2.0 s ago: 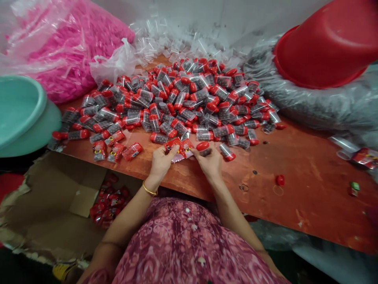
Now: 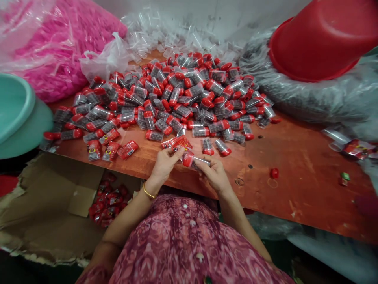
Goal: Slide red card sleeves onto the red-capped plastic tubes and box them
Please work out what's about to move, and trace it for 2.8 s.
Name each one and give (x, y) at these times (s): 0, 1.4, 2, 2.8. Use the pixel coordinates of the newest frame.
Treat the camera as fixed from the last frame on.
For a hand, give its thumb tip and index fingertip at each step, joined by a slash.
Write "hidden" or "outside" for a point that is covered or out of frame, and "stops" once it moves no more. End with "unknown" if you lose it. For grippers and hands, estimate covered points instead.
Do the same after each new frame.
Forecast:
left hand: (186, 148)/(186, 150) (188, 156)/(186, 152) (190, 155)/(188, 155) (193, 150)/(191, 157)
right hand: (194, 160)/(193, 162) (189, 161)/(188, 158) (193, 159)/(190, 159) (196, 157)/(194, 155)

